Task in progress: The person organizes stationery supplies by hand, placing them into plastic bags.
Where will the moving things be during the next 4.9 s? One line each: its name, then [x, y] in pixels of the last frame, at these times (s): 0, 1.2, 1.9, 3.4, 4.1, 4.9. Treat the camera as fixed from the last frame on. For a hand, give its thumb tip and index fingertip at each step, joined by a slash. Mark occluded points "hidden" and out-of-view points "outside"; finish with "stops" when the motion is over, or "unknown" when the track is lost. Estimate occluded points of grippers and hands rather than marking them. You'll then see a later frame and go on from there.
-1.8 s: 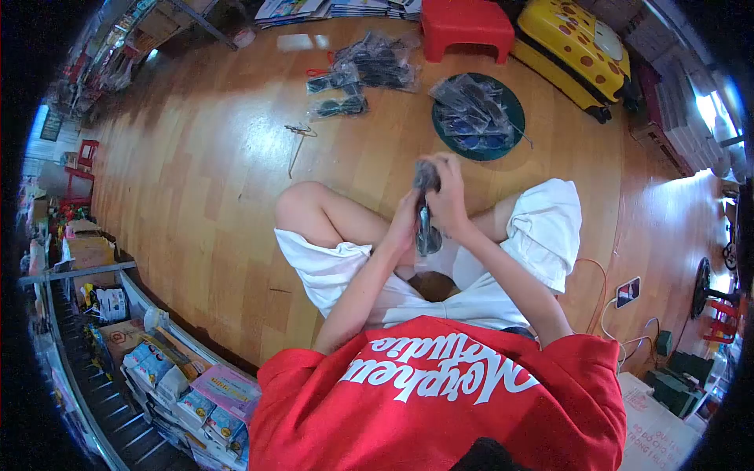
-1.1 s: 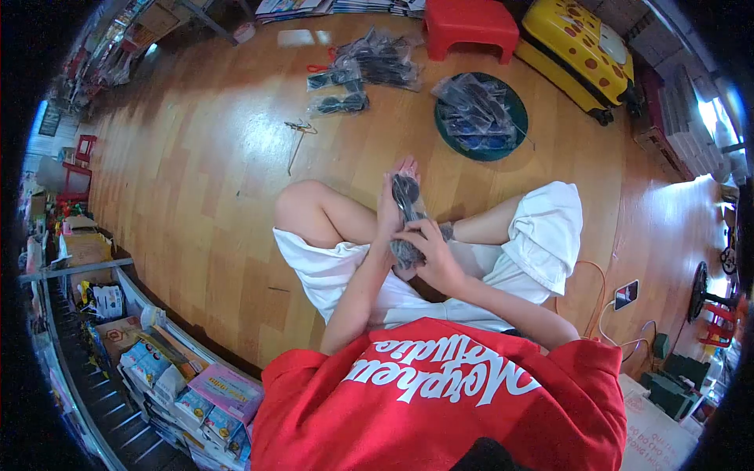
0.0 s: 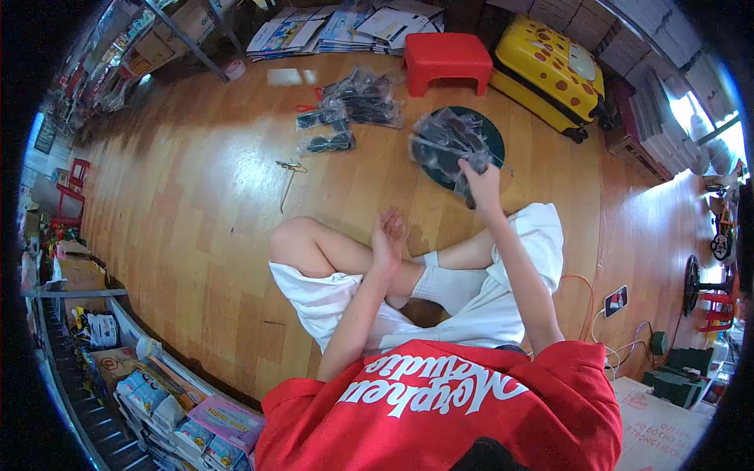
gray cleaning cloth: [474, 177] [501, 179] [403, 219] [400, 254] [436, 242] [425, 227]
sunglasses in a clear plastic bag: [329, 144] [326, 153] [382, 182] [390, 218] [412, 220] [440, 221]
left hand: [376, 213]/[392, 209] [329, 169]/[327, 152] [378, 194]/[391, 181] [381, 239]/[389, 224] [388, 237]/[381, 201] [385, 239]/[398, 221]
right hand: [461, 165]/[466, 162] [514, 171]/[509, 167] [415, 240]/[390, 216] [407, 271]/[392, 253] [418, 261]/[418, 239] [415, 236]/[420, 201]

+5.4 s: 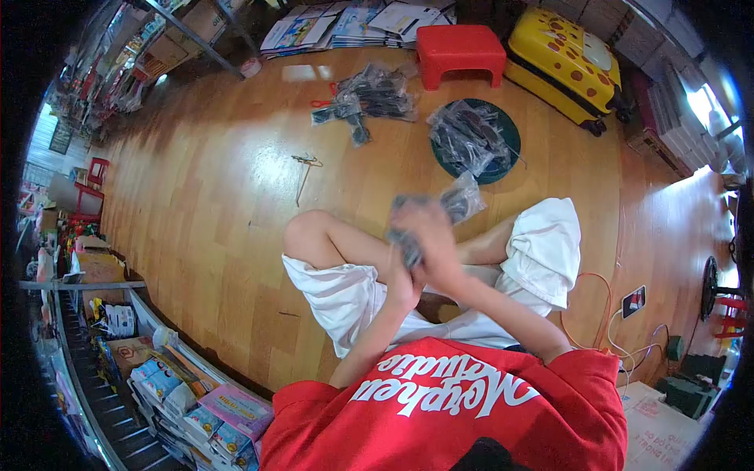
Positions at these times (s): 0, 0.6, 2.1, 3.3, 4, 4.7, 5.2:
gray cleaning cloth: [409, 230] [428, 212] [495, 157] [498, 181] [412, 207] [455, 210] [458, 201]
sunglasses in a clear plastic bag: [449, 207] [429, 213] [469, 134] hidden hidden hidden hidden
sunglasses in a clear plastic bag: [358, 127] [358, 127] [358, 127] [398, 165] [412, 240] [344, 215] [364, 218]
left hand: [395, 240]/[408, 228] [382, 232]/[401, 214] [372, 253]/[381, 239] [382, 167]/[392, 162] [410, 220]/[419, 209] [329, 205]/[344, 198] [351, 209]/[366, 207]
right hand: [415, 250]/[404, 219] [424, 227]/[417, 203] [498, 136]/[496, 141] [500, 176]/[499, 175] [409, 222]/[409, 177] [477, 201]/[457, 196] [469, 225]/[466, 210]

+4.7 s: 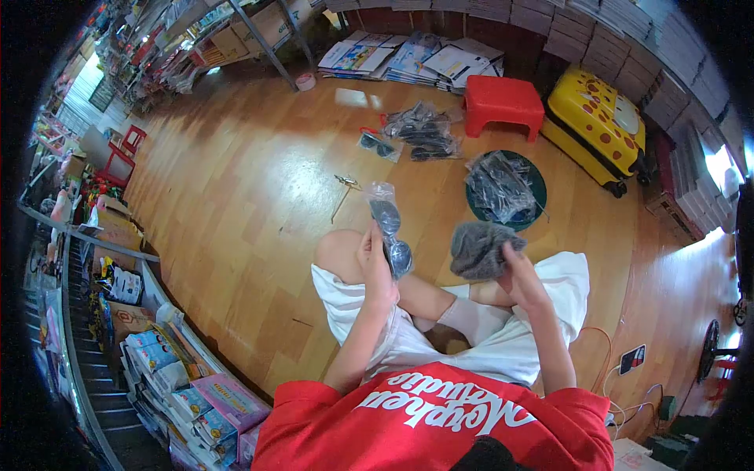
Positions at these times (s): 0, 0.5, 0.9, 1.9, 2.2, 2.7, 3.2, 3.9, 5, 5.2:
gray cleaning cloth: [482, 250] [484, 242] [442, 235] [435, 263] [472, 252] [453, 238] [453, 227] [468, 272] [466, 225] [438, 244]
sunglasses in a clear plastic bag: [391, 235] [406, 242] [444, 269] [417, 228] [424, 238] [449, 247] [453, 265] [448, 251] [458, 233] [482, 222]
left hand: [374, 226]/[388, 222] [391, 233]/[405, 234] [443, 261]/[443, 246] [405, 238]/[419, 233] [405, 234]/[418, 235] [439, 263]/[445, 255] [452, 273]/[454, 261] [425, 231]/[418, 208] [422, 249]/[437, 234] [421, 257]/[436, 243]
right hand: [503, 244]/[486, 237] [491, 266]/[490, 252] [456, 262]/[448, 216] [444, 289]/[441, 239] [469, 275]/[472, 231] [458, 261]/[460, 216] [456, 255]/[464, 204] [462, 286]/[459, 268] [455, 244]/[459, 207] [433, 285]/[424, 249]

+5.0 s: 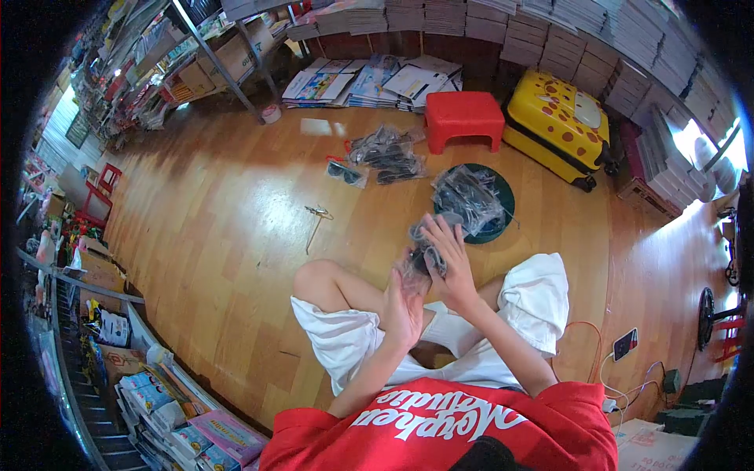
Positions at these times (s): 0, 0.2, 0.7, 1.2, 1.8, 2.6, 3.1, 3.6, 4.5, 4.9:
gray cleaning cloth: [432, 244] [406, 265] [436, 250] [446, 249] [414, 263] [508, 236] [488, 198] [513, 222] [501, 214] [424, 267]
sunglasses in a clear plastic bag: [424, 253] [446, 239] [433, 250] [432, 255] [454, 252] [467, 224] [466, 185] hidden hidden hidden
sunglasses in a clear plastic bag: [345, 174] [345, 174] [345, 174] [345, 174] [345, 174] [345, 174] [345, 174] [351, 171] [410, 239] [402, 277]
left hand: [392, 271]/[406, 255] [392, 279]/[406, 264] [396, 272]/[408, 257] [396, 266]/[412, 255] [388, 278]/[401, 268] [383, 280]/[397, 272] [375, 286]/[389, 280] [358, 180]/[356, 165] [372, 238]/[386, 231] [378, 289]/[392, 274]
right hand: [424, 263]/[423, 228] [406, 305]/[393, 272] [430, 267]/[428, 240] [435, 259]/[430, 238] [410, 307]/[400, 276] [498, 225]/[501, 220] [495, 208]/[490, 185] [521, 206]/[519, 208] [503, 213]/[499, 200] [410, 308]/[401, 264]

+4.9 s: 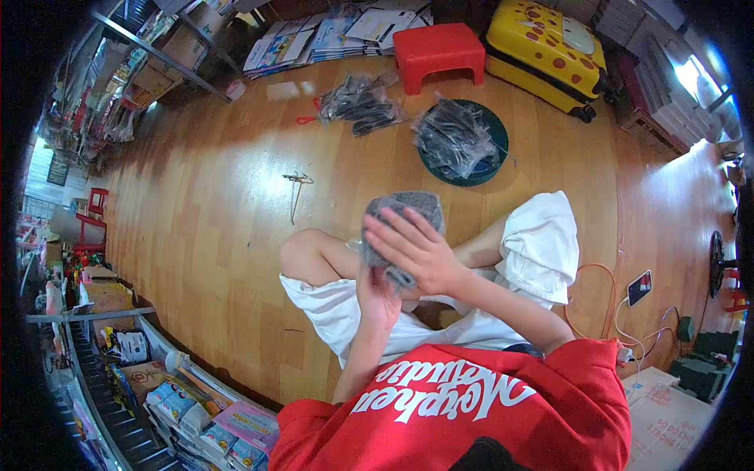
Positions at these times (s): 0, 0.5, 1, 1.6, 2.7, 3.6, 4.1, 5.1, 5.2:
gray cleaning cloth: [403, 230] [401, 235] [408, 233] [435, 210] [387, 229] [484, 185] [387, 256] [429, 208] [410, 240]
sunglasses in a clear plastic bag: [383, 241] [387, 245] [386, 254] [406, 247] [422, 259] [411, 234] [425, 226] [405, 247] [399, 256]
left hand: [360, 258]/[374, 238] [363, 264]/[370, 242] [367, 268]/[375, 245] [376, 270]/[394, 249] [411, 303]/[423, 283] [366, 263]/[397, 241] [368, 276]/[389, 252] [373, 271]/[389, 243] [373, 275]/[390, 252]
right hand: [395, 278]/[373, 232] [398, 271]/[385, 215] [395, 270]/[393, 210] [421, 232]/[421, 189] [418, 209]/[399, 222] [472, 197]/[475, 181] [389, 294]/[371, 251] [415, 246]/[411, 203] [398, 283]/[391, 236]

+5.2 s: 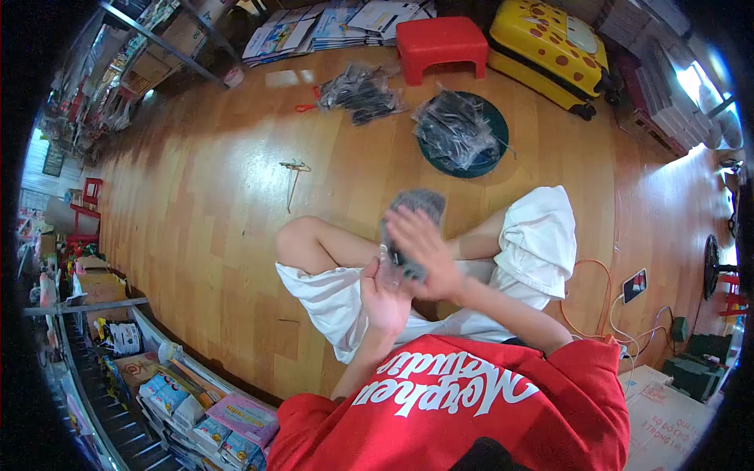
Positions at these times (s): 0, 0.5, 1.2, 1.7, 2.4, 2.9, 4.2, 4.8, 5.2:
gray cleaning cloth: [412, 226] [460, 218] [479, 137] [505, 177] [494, 176] [411, 139] [387, 208] [403, 238] [467, 229]
sunglasses in a clear plastic bag: [399, 244] [411, 239] [451, 115] [466, 104] [466, 104] hidden hidden hidden hidden
sunglasses in a clear plastic bag: hidden hidden hidden [346, 83] [347, 82] [415, 206] [405, 256] [361, 222] [410, 230]
left hand: [373, 262]/[390, 240] [363, 265]/[388, 241] [365, 265]/[375, 249] [345, 125]/[339, 109] [353, 95]/[352, 98] [402, 203]/[403, 183] [403, 257]/[398, 225] [319, 223]/[293, 201] [360, 229]/[388, 209]
right hand: [399, 271]/[393, 222] [458, 199]/[446, 207] [485, 142]/[472, 115] [510, 153]/[499, 151] [498, 152]/[485, 158] [405, 198]/[405, 132] [399, 212]/[394, 170] [408, 236]/[400, 209] [444, 227]/[447, 210]

